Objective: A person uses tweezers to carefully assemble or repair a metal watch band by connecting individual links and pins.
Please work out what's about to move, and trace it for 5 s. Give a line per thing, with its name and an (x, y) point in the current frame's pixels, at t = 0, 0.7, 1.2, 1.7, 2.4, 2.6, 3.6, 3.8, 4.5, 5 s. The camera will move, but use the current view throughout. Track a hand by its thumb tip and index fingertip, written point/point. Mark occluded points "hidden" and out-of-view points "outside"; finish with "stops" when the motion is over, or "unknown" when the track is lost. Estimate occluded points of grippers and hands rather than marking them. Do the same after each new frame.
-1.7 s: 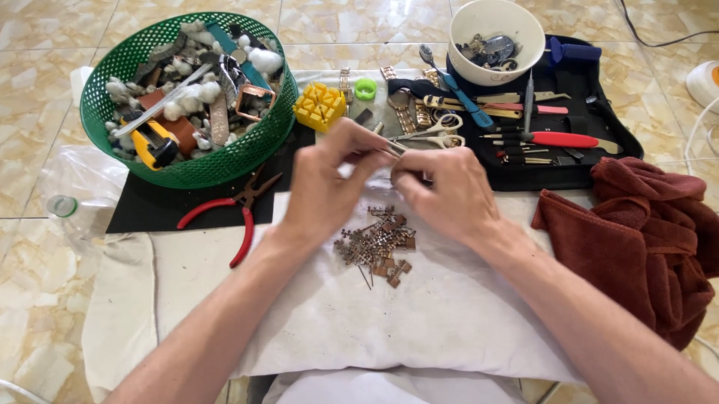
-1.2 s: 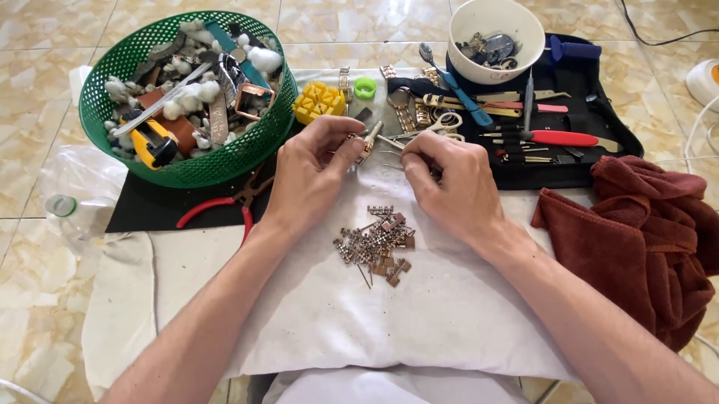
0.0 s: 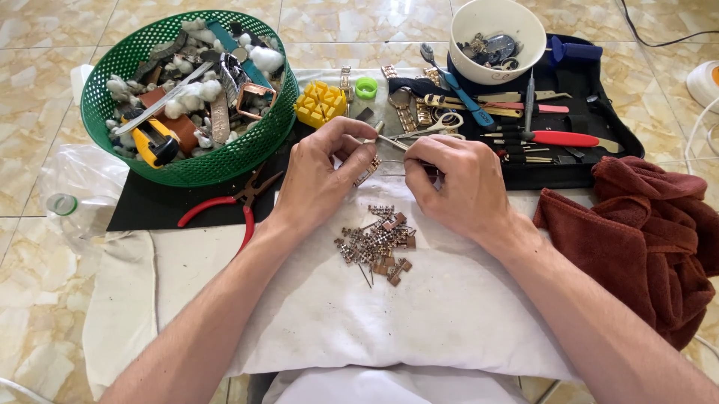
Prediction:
left hand: (371, 152)/(376, 138) (372, 156)/(377, 141) (373, 158)/(377, 148) (367, 156)/(372, 148) (362, 139)/(370, 133) (361, 138)/(369, 129) (365, 138)/(366, 127) (365, 138)/(367, 127) (366, 137)/(365, 125) (366, 145)/(368, 129)
right hand: (408, 156)/(404, 168) (408, 156)/(405, 169) (406, 158)/(408, 173) (403, 165)/(397, 174) (411, 149)/(402, 156) (411, 139)/(402, 148) (400, 144)/(402, 146) (400, 144)/(402, 148) (401, 143)/(403, 147) (396, 151)/(401, 150)

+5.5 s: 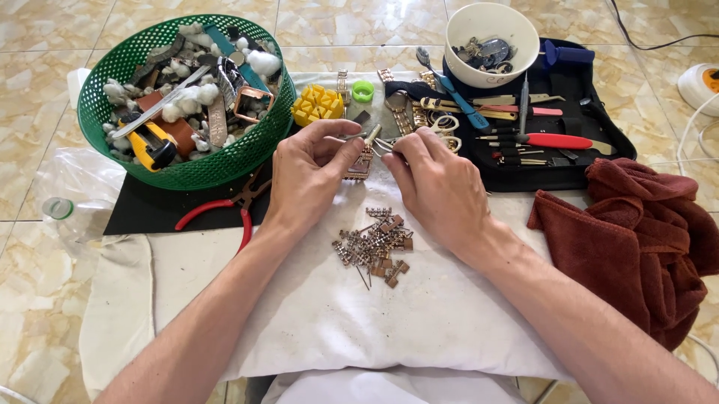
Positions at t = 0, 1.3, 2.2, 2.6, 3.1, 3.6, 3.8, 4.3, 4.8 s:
rose-gold square watch with link band: (359, 164) (362, 166) (362, 165) (375, 152) (379, 159) stops
left hand: (360, 144)/(363, 130) (360, 147)/(360, 142) (355, 149)/(358, 154) (366, 148)/(368, 144) (379, 165)/(380, 151) (373, 161)/(378, 149) (372, 160)/(377, 150) (372, 163)/(377, 156) (372, 166)/(375, 157)

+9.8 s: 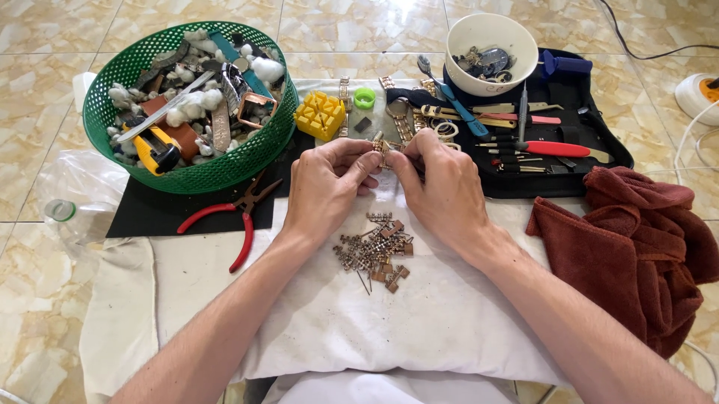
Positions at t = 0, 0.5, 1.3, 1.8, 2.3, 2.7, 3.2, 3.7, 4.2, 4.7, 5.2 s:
rose-gold square watch with link band: (383, 155) (385, 155) (369, 193) (369, 193) (369, 193) (369, 192) (369, 186) (375, 177) stops
small watchmaker's hammer with white tip: (383, 141) (383, 141) (383, 141) (391, 154) (391, 131) (395, 133) (395, 125) (392, 128) (399, 128) (394, 135) (394, 135)
left hand: (376, 156)/(375, 151) (376, 156)/(379, 151) (350, 164)/(356, 159) (340, 157)/(340, 149) (337, 147)/(333, 146) (330, 148)/(339, 146) (351, 145)/(348, 142) (349, 149)/(352, 140) (356, 154)/(361, 149) (360, 155)/(360, 154) (360, 157)/(360, 155)
right hand: (391, 155)/(409, 162) (392, 153)/(408, 160) (399, 167)/(400, 160) (413, 168)/(414, 165) (416, 149)/(412, 143) (386, 190)/(403, 134) (377, 194)/(404, 130) (385, 190)/(406, 151) (420, 152)/(410, 136) (414, 156)/(407, 141) (416, 156)/(408, 142)

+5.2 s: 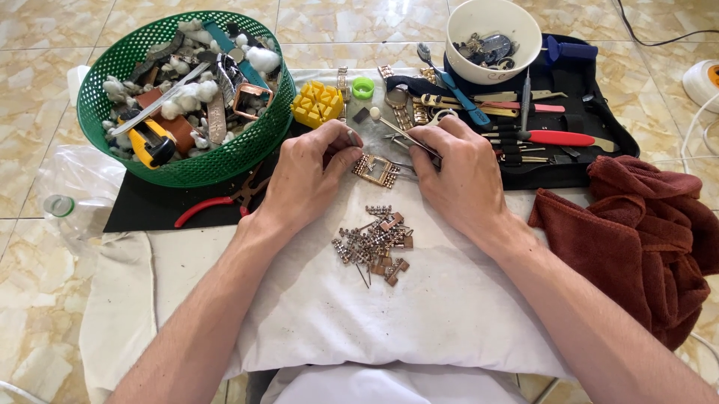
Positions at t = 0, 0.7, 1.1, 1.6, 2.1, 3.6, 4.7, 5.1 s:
thin metal pin punch: hidden hidden hidden hidden hidden hidden (340, 122) (339, 137)
left hand: (358, 151)/(358, 148) (360, 149)/(360, 148) (362, 154)/(362, 154) (357, 155)/(358, 151) (357, 155)/(360, 149) (348, 149)/(350, 142) (328, 121)/(321, 121) (331, 115)/(326, 109)

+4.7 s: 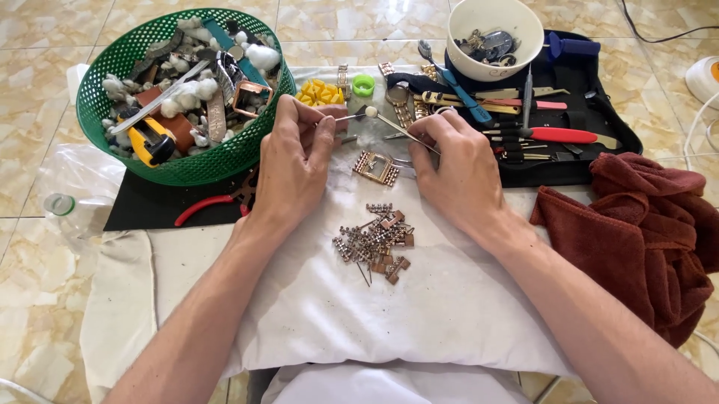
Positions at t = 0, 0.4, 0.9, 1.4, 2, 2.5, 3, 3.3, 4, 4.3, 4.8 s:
small watchmaker's hammer with white tip: (390, 123) (389, 125) (388, 129) (388, 130) (384, 134) (383, 136) (383, 136) (383, 136) (383, 137) (383, 137) (389, 123)
thin metal pin punch: (340, 119) (339, 133) (342, 128) (339, 130) (346, 126) (345, 127) (346, 127) (346, 127) (347, 128) (349, 129) (364, 149)
left hand: (328, 118)/(321, 118) (330, 112)/(326, 106) (359, 145)/(353, 117) (353, 134)/(358, 127) (356, 139)/(360, 130) (352, 136)/(358, 127) (351, 137)/(360, 129) (351, 138)/(360, 130) (352, 139)/(362, 132) (351, 140)/(362, 134) (366, 150)/(371, 152)
right hand: (412, 147)/(410, 135) (414, 145)/(407, 136) (411, 150)/(405, 138) (413, 150)/(406, 140) (388, 161)/(403, 144) (387, 161)/(402, 144) (386, 161)/(401, 144) (386, 163)/(401, 147) (385, 161)/(402, 147) (386, 161)/(401, 146) (413, 146)/(412, 143)

